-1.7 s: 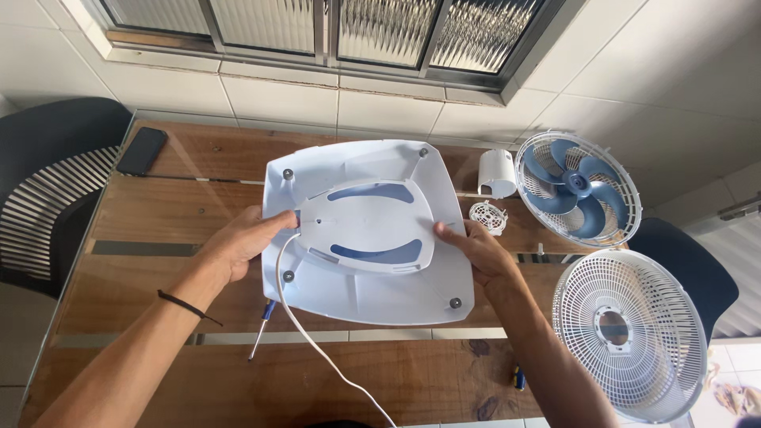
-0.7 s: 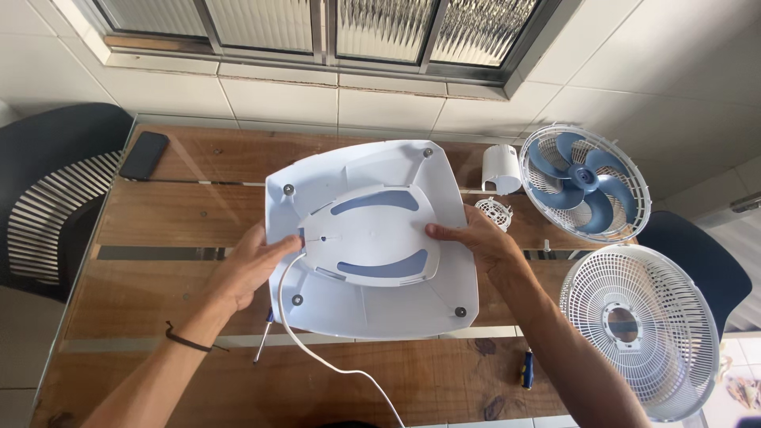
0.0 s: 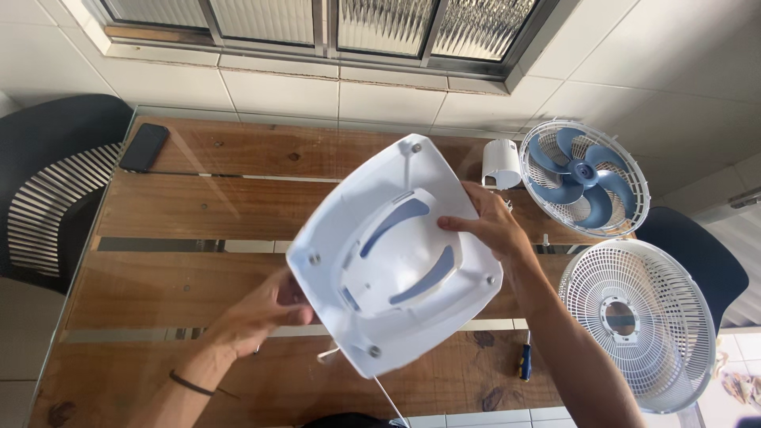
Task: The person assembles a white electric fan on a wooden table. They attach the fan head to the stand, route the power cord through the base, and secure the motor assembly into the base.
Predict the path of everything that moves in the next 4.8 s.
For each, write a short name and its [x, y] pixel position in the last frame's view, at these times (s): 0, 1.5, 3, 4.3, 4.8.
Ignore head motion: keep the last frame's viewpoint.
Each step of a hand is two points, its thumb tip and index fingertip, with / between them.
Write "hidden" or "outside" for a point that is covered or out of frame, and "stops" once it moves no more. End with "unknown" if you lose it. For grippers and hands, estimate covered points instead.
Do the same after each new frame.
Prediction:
white plastic fan base: [396, 253] [451, 283] [430, 278] [430, 289] [430, 286]
white fan stand with motor: hidden [372, 292] [350, 295] stops
white power cord with plug: [390, 399] [373, 358] stops
left hand: [312, 315]/[326, 261] [482, 371]/[431, 308] [414, 256]/[410, 249] [417, 266]/[398, 273] [415, 264]/[401, 270]
right hand: [436, 225]/[443, 190] [450, 260]/[447, 239] [425, 252]/[425, 237] [425, 240]/[420, 224] [425, 236]/[419, 217]

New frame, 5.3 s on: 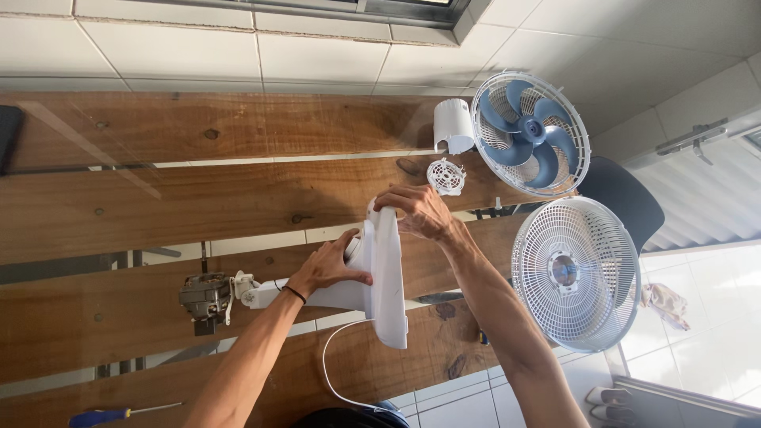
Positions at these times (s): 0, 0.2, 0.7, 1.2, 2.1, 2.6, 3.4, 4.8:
white plastic fan base: [388, 273] [388, 277] [379, 235] [376, 232] [383, 246] [384, 263] [386, 266] [369, 265]
white fan stand with motor: [307, 292] [307, 296] [284, 280] [280, 277] [279, 285] [291, 286] [291, 283] [280, 279]
left hand: [370, 286]/[356, 232] [373, 283]/[357, 229] [372, 283]/[339, 229] [372, 299]/[332, 234] [371, 317]/[339, 230] [364, 237]/[368, 218] [367, 246]/[364, 215] [355, 250]/[351, 212]
right hand: [382, 221]/[377, 207] [381, 220]/[380, 200] [371, 302]/[386, 278] [369, 294]/[382, 268] [392, 211]/[403, 190] [362, 215]/[379, 193] [373, 224]/[385, 209] [394, 216]/[383, 184]

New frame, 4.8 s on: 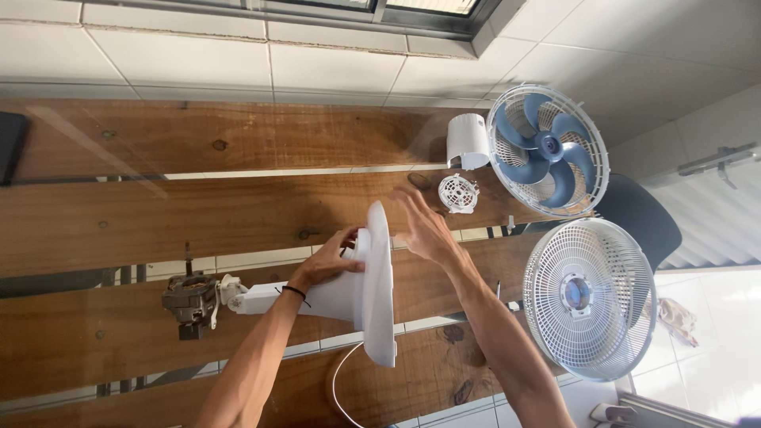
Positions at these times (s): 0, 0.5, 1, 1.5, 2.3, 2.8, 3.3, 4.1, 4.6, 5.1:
white plastic fan base: [378, 285] [370, 279] [369, 273] [369, 273] [385, 270] [404, 292] [412, 316] [443, 373] [423, 366] [414, 367]
white fan stand with motor: [285, 298] [282, 292] [283, 289] [281, 287] [286, 289] [297, 289] [293, 289] [286, 275] stops
white power cord with plug: [333, 383] [333, 383] [333, 383] [333, 383] [333, 383] [333, 383] [333, 383] [333, 383] [396, 420] [411, 295]
left hand: [364, 271]/[360, 229] [361, 256]/[366, 222] [365, 256]/[358, 212] [366, 257]/[359, 213] [363, 258]/[360, 212] [352, 238]/[342, 215] [313, 308]/[320, 255] [360, 342]/[345, 334] [364, 350]/[329, 337] [361, 355]/[322, 335]
right hand: [405, 236]/[395, 202] [360, 268]/[368, 257] [365, 273]/[377, 244] [364, 268]/[382, 237] [372, 272]/[378, 235] [385, 268]/[389, 249] [389, 267]/[396, 244] [455, 323]/[437, 300] [371, 348]/[371, 343] [415, 269]/[406, 272]

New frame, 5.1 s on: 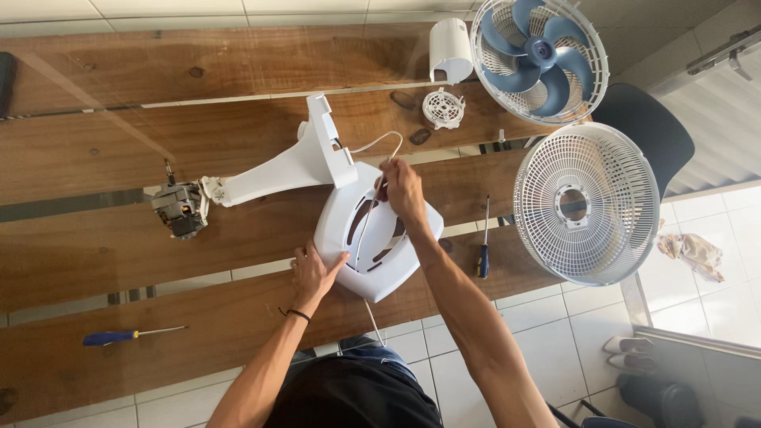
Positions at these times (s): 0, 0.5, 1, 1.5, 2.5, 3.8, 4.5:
white plastic fan base: [375, 234] [383, 235] [383, 235] [383, 235] [383, 235] [369, 225] [355, 224]
white power cord with plug: [380, 184] [377, 181] [391, 169] [403, 160] [454, 276] [438, 237] [425, 195]
left hand: [348, 259]/[311, 244] [369, 237]/[361, 243] [375, 197]/[380, 196] [370, 246]/[373, 244] [357, 265]/[371, 277] [305, 257]/[323, 228] [331, 249]/[302, 249]
right hand: [387, 164]/[382, 171] [400, 174]/[387, 172] [376, 234]/[374, 239] [397, 184]/[388, 182] [387, 240]/[377, 235] [348, 243]/[331, 237] [334, 242]/[327, 245]

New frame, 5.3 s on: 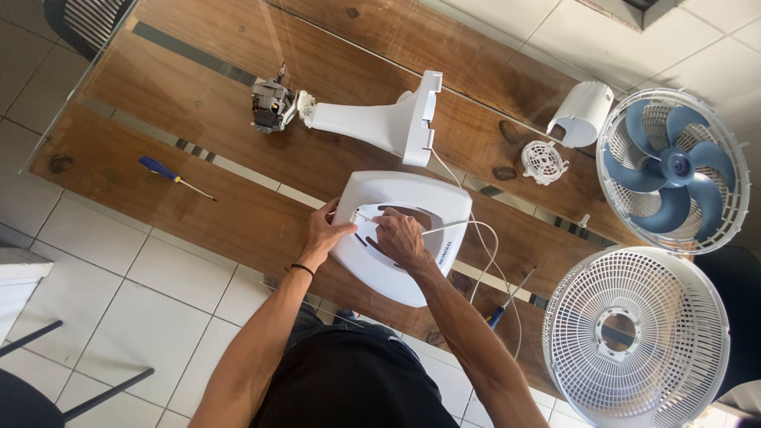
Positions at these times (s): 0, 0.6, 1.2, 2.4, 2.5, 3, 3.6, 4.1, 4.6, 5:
white plastic fan base: [402, 234] [384, 242] [383, 250] stops
white power cord with plug: [476, 224] [493, 257] [417, 272] [284, 272] [279, 278] [295, 270] stops
long blue and yellow screwdriver: [508, 302] [508, 302] [508, 302] [508, 302] [508, 302] [508, 302] [534, 337] [514, 317] [343, 214] [221, 197]
left hand: [354, 229]/[348, 205] [340, 227]/[331, 203] [418, 324]/[417, 322] [344, 179]/[352, 179] [333, 183]/[344, 181] [324, 211]/[336, 189] [486, 351]/[516, 333] [503, 327]/[504, 315] [348, 235]/[343, 220] [222, 198]/[222, 203]
right hand: [380, 225]/[374, 219] [408, 209]/[397, 197] [537, 110]/[537, 78] [320, 184]/[322, 178] [316, 186]/[316, 172] [447, 302]/[454, 294] [519, 350]/[544, 345] [504, 336]/[518, 326] [344, 248]/[351, 222] [208, 231]/[220, 206]

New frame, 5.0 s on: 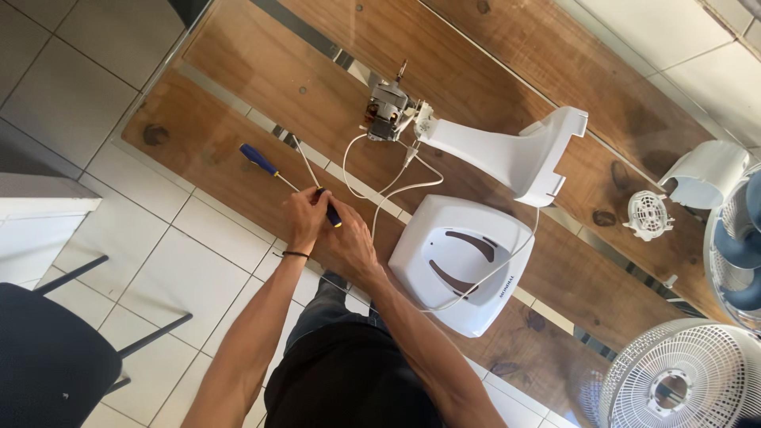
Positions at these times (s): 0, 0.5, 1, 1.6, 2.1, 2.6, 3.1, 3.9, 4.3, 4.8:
white plastic fan base: [461, 264] [461, 264] [453, 259] [514, 313] [558, 311] [559, 275] [609, 131] [601, 121] [598, 106] [598, 106]
long blue and yellow screwdriver: [317, 185] [309, 173] [289, 164] stops
left hand: [327, 190]/[325, 195] [351, 190]/[341, 188] [468, 314]/[483, 295] [482, 313]/[476, 288] [565, 316]/[554, 273] [587, 279]/[574, 232] [625, 115]/[614, 56] [600, 107]/[597, 61] [601, 70]/[589, 46] [408, 130]/[371, 101]
right hand: [323, 226]/[332, 200] [383, 232]/[387, 215] [493, 295]/[534, 288] [542, 368]/[577, 383] [554, 359]/[571, 384] [599, 338]/[614, 348] [660, 196]/[688, 201] [623, 164]/[654, 156] [624, 151]/[671, 131] [479, 119]/[489, 79]

